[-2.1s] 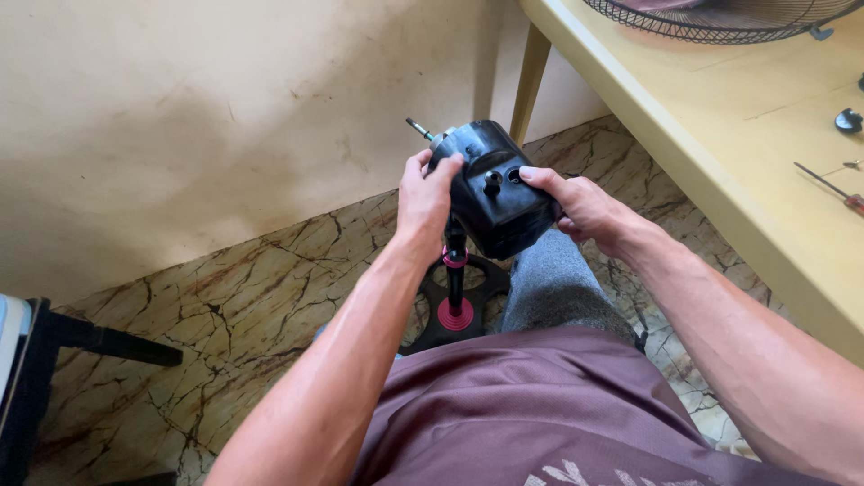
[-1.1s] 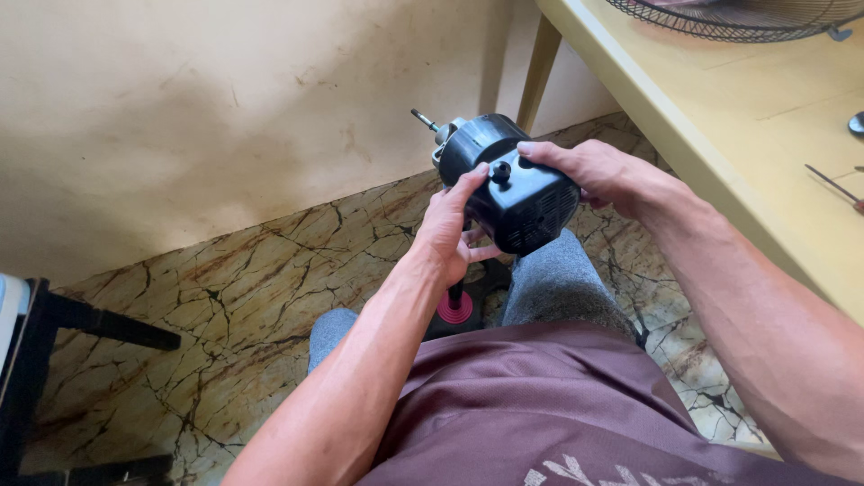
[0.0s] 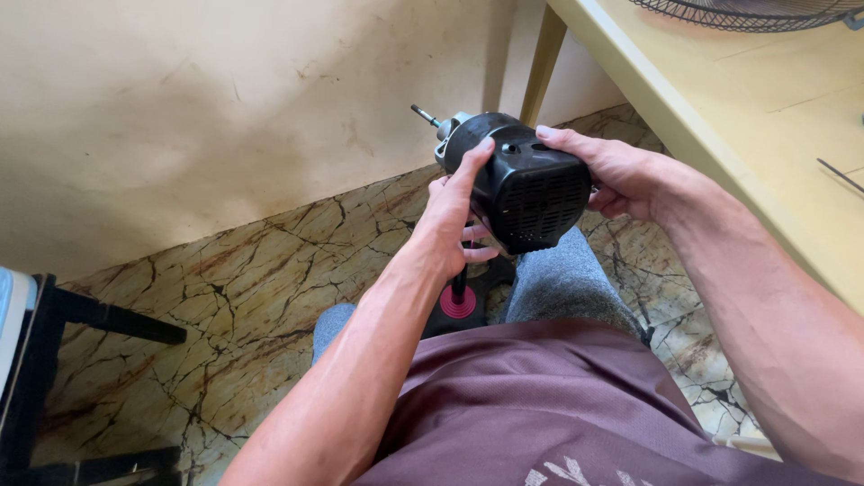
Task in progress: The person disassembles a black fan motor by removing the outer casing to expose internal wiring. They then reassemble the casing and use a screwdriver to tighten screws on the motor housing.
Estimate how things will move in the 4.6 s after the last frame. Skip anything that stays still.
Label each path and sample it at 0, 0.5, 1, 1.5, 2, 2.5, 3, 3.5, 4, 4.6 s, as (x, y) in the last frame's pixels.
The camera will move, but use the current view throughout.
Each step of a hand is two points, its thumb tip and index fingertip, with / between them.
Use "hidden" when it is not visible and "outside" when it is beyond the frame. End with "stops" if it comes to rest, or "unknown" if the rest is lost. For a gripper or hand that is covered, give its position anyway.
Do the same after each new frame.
black plastic motor casing: (520, 184) (517, 186) (569, 207) (563, 252) (421, 255) (444, 285) (459, 286) (450, 285) (446, 292) (434, 288)
silver fan motor with shaft and wiring: (450, 135) (452, 134) (481, 147) (481, 147) (481, 147) (469, 163) (452, 164) (444, 158) (437, 151) (447, 158)
left hand: (487, 148)/(463, 177) (510, 147)/(499, 173) (526, 177)/(489, 193) (466, 188)/(489, 196) (364, 174)/(364, 208) (453, 205)/(441, 192) (445, 215)/(446, 210) (445, 205)/(436, 218) (437, 218)/(445, 212) (431, 215)/(420, 197)
right hand: (547, 124)/(563, 182) (539, 137)/(567, 187) (619, 163)/(618, 214) (617, 221)/(588, 244) (533, 212)/(522, 227) (524, 161)/(522, 200) (498, 176)/(491, 207) (475, 180)/(469, 213) (437, 182)/(430, 212) (448, 192)/(454, 211)

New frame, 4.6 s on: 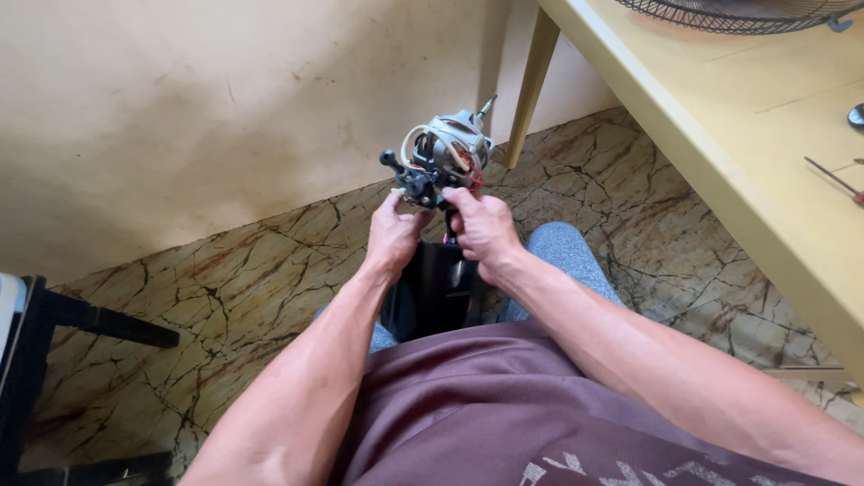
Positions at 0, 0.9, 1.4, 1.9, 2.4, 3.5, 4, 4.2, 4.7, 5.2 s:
silver fan motor with shaft and wiring: (447, 157) (464, 159) (462, 162) (461, 157) (465, 156) (456, 151) stops
left hand: (432, 214)/(421, 197) (452, 213)/(458, 207) (451, 211)/(456, 221) (456, 213)/(461, 212) (452, 220)/(438, 193) (433, 207)/(412, 172) (446, 212)/(420, 186) (450, 212)/(423, 193) stops
right hand: (449, 191)/(454, 210) (482, 207)/(475, 214) (466, 216)/(468, 216) (466, 211)/(470, 219) (471, 209)/(471, 221) (478, 198)/(481, 196) (484, 191)/(484, 192) (488, 188)/(484, 195) (475, 202)/(486, 195) (473, 202)/(489, 192)

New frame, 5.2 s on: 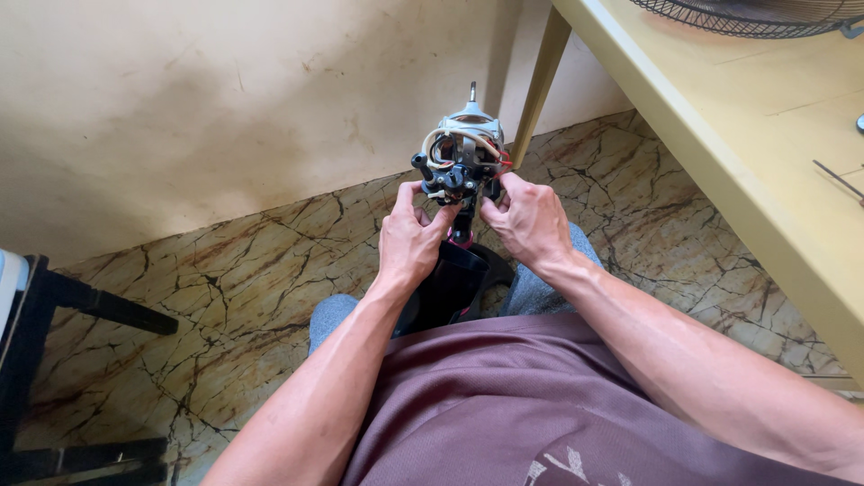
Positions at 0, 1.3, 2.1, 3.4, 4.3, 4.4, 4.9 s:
black plastic motor casing: (451, 283) (419, 282) (368, 270) (380, 263) (432, 221) (442, 218) (457, 213)
silver fan motor with shaft and wiring: (464, 150) (470, 153) (470, 153) (470, 153) (470, 153) (470, 153) (482, 133)
left hand: (459, 203)/(430, 188) (388, 193)/(383, 185) (366, 263)/(336, 222) (331, 227)/(372, 253) (388, 186)/(415, 200) (400, 188)/(423, 198) (421, 190)/(429, 188)
right hand: (482, 199)/(498, 191) (448, 256)/(449, 246) (395, 217)/(406, 232) (439, 235)/(441, 233) (532, 185)/(524, 186) (528, 184)/(516, 195) (525, 177)/(521, 196)

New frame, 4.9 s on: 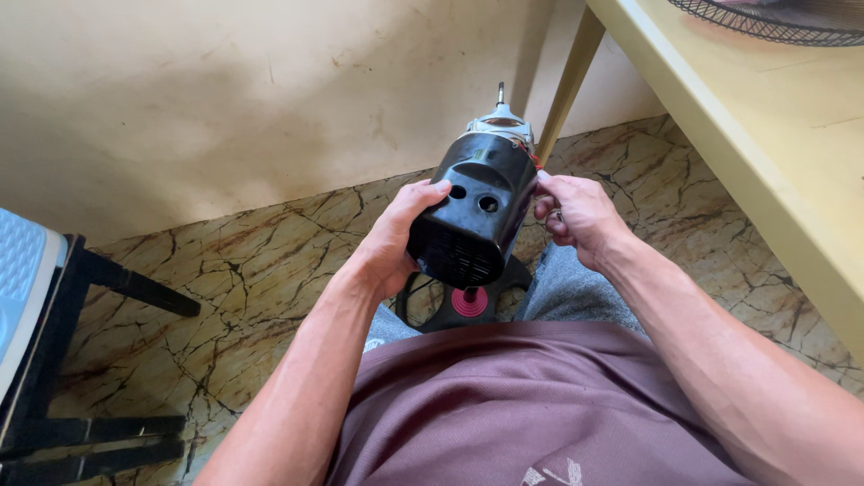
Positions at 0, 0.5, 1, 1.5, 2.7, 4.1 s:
black plastic motor casing: (473, 209) (472, 208) (453, 219) (461, 216) (442, 195) (465, 185)
left hand: (438, 185)/(445, 184) (437, 189)/(440, 176) (410, 196)/(424, 197) (422, 206)/(428, 185) (396, 151)/(419, 173) (432, 147)/(447, 160)
right hand: (543, 176)/(537, 196) (542, 175)/(534, 194) (541, 176)/(530, 193) (534, 181)/(527, 194) (525, 188)/(521, 200) (540, 171)/(537, 194)

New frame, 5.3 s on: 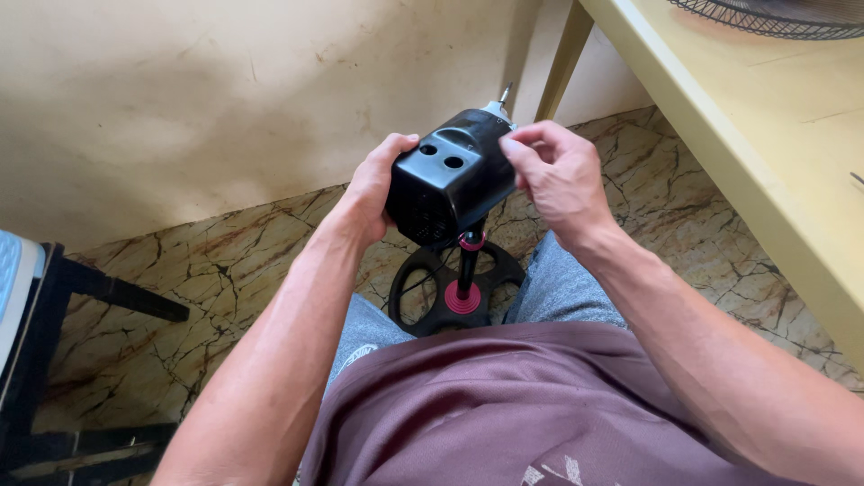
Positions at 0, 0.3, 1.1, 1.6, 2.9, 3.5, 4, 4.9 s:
black plastic motor casing: (451, 175) (438, 178) (469, 192) (468, 191) (450, 199) (449, 195) (459, 202) (498, 194)
silver fan motor with shaft and wiring: (497, 111) (502, 115) (495, 121) (507, 125) (497, 121) (513, 118) (507, 124) (484, 127)
left hand: (408, 139)/(423, 158) (394, 130)/(413, 155) (441, 160)/(457, 173) (439, 155)/(457, 173) (411, 161)/(429, 189) (404, 146)/(423, 173) (416, 166)/(440, 194) (460, 189)/(473, 199)
right hand: (506, 145)/(502, 145) (455, 152)/(447, 141) (520, 128)/(514, 143) (522, 127)/(525, 125) (477, 143)/(478, 144) (469, 145)/(460, 137) (472, 149)/(459, 145) (540, 127)/(534, 147)

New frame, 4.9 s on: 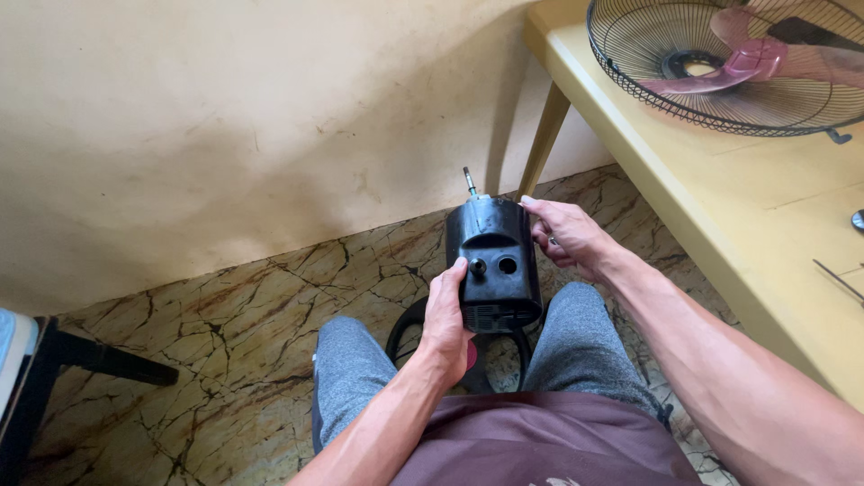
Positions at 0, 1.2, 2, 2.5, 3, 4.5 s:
black plastic motor casing: (493, 262) (488, 264) (479, 259) (482, 253) (483, 248) (477, 203)
left hand: (457, 261)/(469, 265) (460, 271)/(465, 264) (449, 257)/(455, 257) (463, 260)/(452, 252) (463, 250)/(453, 251) (466, 172)/(454, 178)
right hand: (531, 198)/(525, 215) (522, 194)/(498, 204) (495, 275)/(497, 266) (509, 269)/(507, 254) (508, 269)/(513, 255) (508, 172)/(508, 171)

